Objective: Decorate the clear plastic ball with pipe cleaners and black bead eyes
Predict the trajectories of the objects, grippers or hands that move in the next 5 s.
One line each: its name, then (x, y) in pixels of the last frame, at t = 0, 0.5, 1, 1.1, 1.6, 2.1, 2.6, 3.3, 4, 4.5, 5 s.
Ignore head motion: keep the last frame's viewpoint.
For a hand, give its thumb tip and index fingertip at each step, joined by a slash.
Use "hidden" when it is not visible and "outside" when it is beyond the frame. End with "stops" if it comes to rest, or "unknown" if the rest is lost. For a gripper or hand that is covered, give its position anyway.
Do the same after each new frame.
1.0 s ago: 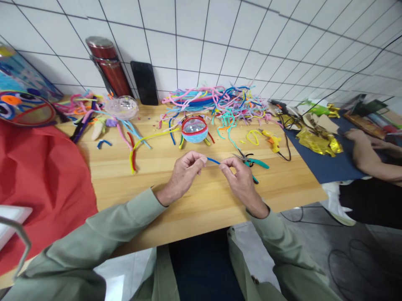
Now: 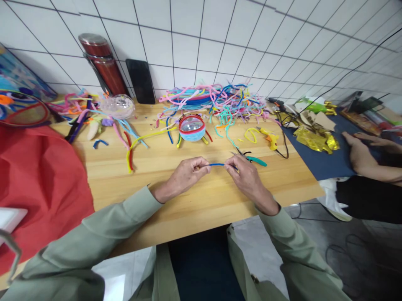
clear plastic ball with eyes and purple ears: (192, 128) (192, 128) (192, 128) (192, 128) (192, 128) (192, 128) (192, 128) (203, 148) (203, 154) (204, 155) (207, 155)
short blue pipe cleaner: (217, 165) (218, 168) (217, 161) (217, 160) (215, 165) (215, 161) (212, 120) (221, 144) (208, 145) stops
right hand: (226, 164)/(225, 169) (218, 167)/(215, 169) (228, 160)/(228, 162) (228, 160)/(228, 158) (218, 164)/(217, 162) (212, 160)/(213, 164) (205, 114)/(211, 118) (221, 143)/(223, 144) (213, 145)/(211, 147) (211, 146)/(208, 149) (216, 146)/(211, 145)

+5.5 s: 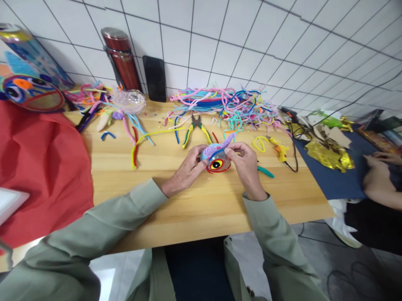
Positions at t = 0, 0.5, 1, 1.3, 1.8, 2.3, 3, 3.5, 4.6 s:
clear plastic ball with eyes and purple ears: (217, 158) (215, 160) (212, 161) (213, 162) (217, 165) (216, 165) (216, 163) (213, 163) (208, 161)
left hand: (210, 160)/(211, 149) (207, 154)/(203, 152) (203, 152)/(197, 150) (206, 153)/(198, 150) (210, 157)/(201, 151) (210, 156)/(202, 152) (208, 158)/(204, 151) (218, 177)/(210, 152) (212, 171)/(203, 149)
right hand: (225, 149)/(227, 150) (220, 152)/(219, 154) (232, 150)/(227, 149) (227, 153)/(224, 152) (226, 159)/(225, 153) (226, 162)/(225, 152) (230, 161)/(230, 156) (226, 158)/(226, 160) (236, 100)/(230, 95)

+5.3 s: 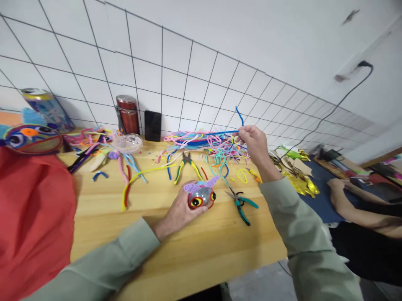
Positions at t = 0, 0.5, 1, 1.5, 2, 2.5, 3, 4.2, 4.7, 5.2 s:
clear plastic ball with eyes and purple ears: (201, 196) (193, 176) stops
long blue pipe cleaner: (230, 132) (231, 174) (237, 189) (237, 206) (235, 211) (235, 212) (235, 213) (230, 239) (223, 225) (232, 224)
left hand: (207, 206)/(201, 188) (200, 190)/(201, 182) (208, 202)/(206, 211) (218, 211)/(212, 225) (214, 212)/(212, 223) (207, 207)/(202, 220) (211, 203)/(205, 210) (211, 221)/(204, 236) (208, 217)/(200, 228) (189, 186)/(183, 187)
right hand: (236, 130)/(238, 131) (238, 176)/(239, 176) (248, 193)/(247, 193) (230, 208)/(225, 213) (226, 214)/(223, 215) (223, 209)/(220, 211) (224, 208)/(225, 214) (211, 227)/(210, 231) (223, 228)/(222, 236) (239, 196)/(236, 192)

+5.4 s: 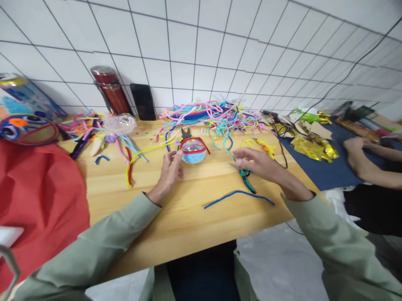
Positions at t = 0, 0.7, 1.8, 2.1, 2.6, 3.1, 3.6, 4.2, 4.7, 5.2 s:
clear plastic ball with eyes and purple ears: (193, 150) (201, 159) (199, 167) stops
yellow hot glue gun: (266, 148) (266, 148) (267, 151) (270, 135) (230, 159) (216, 165) stops
left hand: (182, 151)/(178, 154) (206, 172)/(192, 154) (206, 176)/(196, 154) (205, 174)/(192, 151) (206, 174)/(193, 151) (208, 175)/(194, 151) stops
right hand: (234, 160)/(230, 155) (213, 168)/(216, 165) (264, 151)/(271, 154) (265, 141)/(271, 144) (232, 168)/(230, 162) (221, 172)/(221, 171) (222, 174)/(221, 171) (222, 173)/(223, 173) (222, 172)/(225, 174) (222, 172)/(225, 175)

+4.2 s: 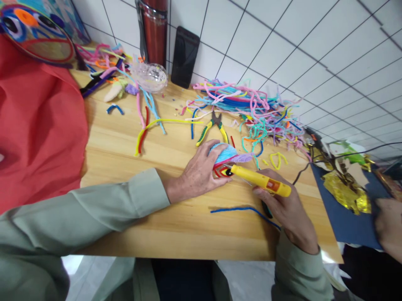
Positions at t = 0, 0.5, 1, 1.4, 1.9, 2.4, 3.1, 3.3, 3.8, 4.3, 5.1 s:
clear plastic ball with eyes and purple ears: (225, 161) (225, 161) (225, 161) (220, 152) (220, 140) (220, 130) stops
yellow hot glue gun: (260, 180) (261, 179) (260, 179) (302, 170) (346, 164) (315, 179) (307, 136) (308, 107) (329, 162) (296, 172) (306, 168)
left hand: (231, 178)/(229, 146) (231, 179)/(230, 147) (231, 178)/(230, 147) (228, 168)/(220, 132) (224, 148)/(215, 138) (313, 193)/(293, 182) (306, 148)/(282, 143) (297, 116)/(296, 123) (330, 179)/(298, 174) (312, 190)/(288, 182) (257, 232)/(253, 233)
right hand: (253, 186)/(253, 185) (254, 185)/(255, 187) (253, 185)/(255, 189) (285, 180)/(277, 175) (320, 166)/(303, 158) (285, 184)/(271, 167) (305, 187)/(299, 183) (302, 184)/(295, 181) (305, 179)/(298, 183) (288, 196)/(288, 190) (294, 175)/(300, 184)

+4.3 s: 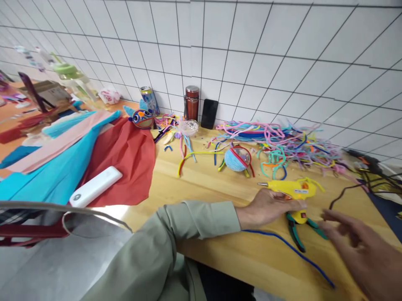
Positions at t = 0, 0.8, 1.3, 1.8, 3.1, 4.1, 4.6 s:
yellow hot glue gun: (294, 191) (342, 195) (337, 207) (339, 210) stops
left hand: (318, 209)/(305, 205) (276, 255)/(275, 259) (263, 247)/(260, 253) (265, 244)/(263, 250) (259, 242)/(258, 248) (262, 243)/(256, 249) (264, 243)/(257, 248)
right hand: (308, 220)/(312, 217) (335, 206)/(346, 217) (346, 222)/(344, 219) (383, 210)/(367, 205) (384, 212)/(373, 215) (377, 210)/(368, 216) (366, 203)/(357, 206)

